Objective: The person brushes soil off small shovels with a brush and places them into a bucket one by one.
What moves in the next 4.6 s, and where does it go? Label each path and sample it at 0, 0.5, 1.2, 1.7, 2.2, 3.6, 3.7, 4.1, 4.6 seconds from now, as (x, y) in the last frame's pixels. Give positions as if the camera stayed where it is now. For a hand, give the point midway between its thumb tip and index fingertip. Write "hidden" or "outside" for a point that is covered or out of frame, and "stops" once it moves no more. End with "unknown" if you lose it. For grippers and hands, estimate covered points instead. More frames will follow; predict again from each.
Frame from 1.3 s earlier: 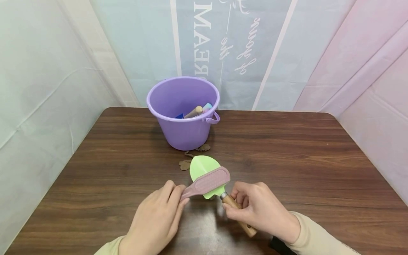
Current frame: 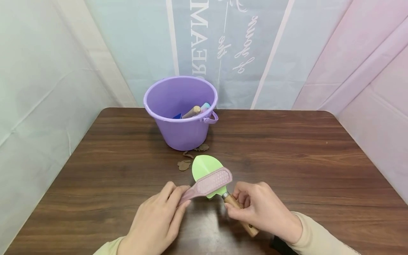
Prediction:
pink cleaning brush: (207, 185) (196, 172) (187, 181) (207, 201) (185, 175) (189, 185) (187, 174) (187, 173) (209, 201)
left hand: (192, 197) (181, 184) (178, 194) (199, 213) (182, 189) (188, 195) (185, 188) (185, 188) (201, 213)
right hand: (235, 210) (236, 213) (238, 212) (238, 211) (239, 215) (240, 216) (241, 217) (243, 213) (243, 209)

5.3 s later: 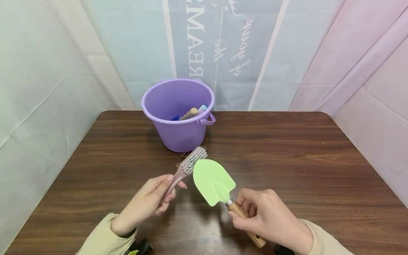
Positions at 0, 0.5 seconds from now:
pink cleaning brush: (186, 167) (171, 168)
green shovel with wooden handle: (223, 196) (223, 167)
left hand: (181, 185) (161, 187)
right hand: (241, 218) (240, 186)

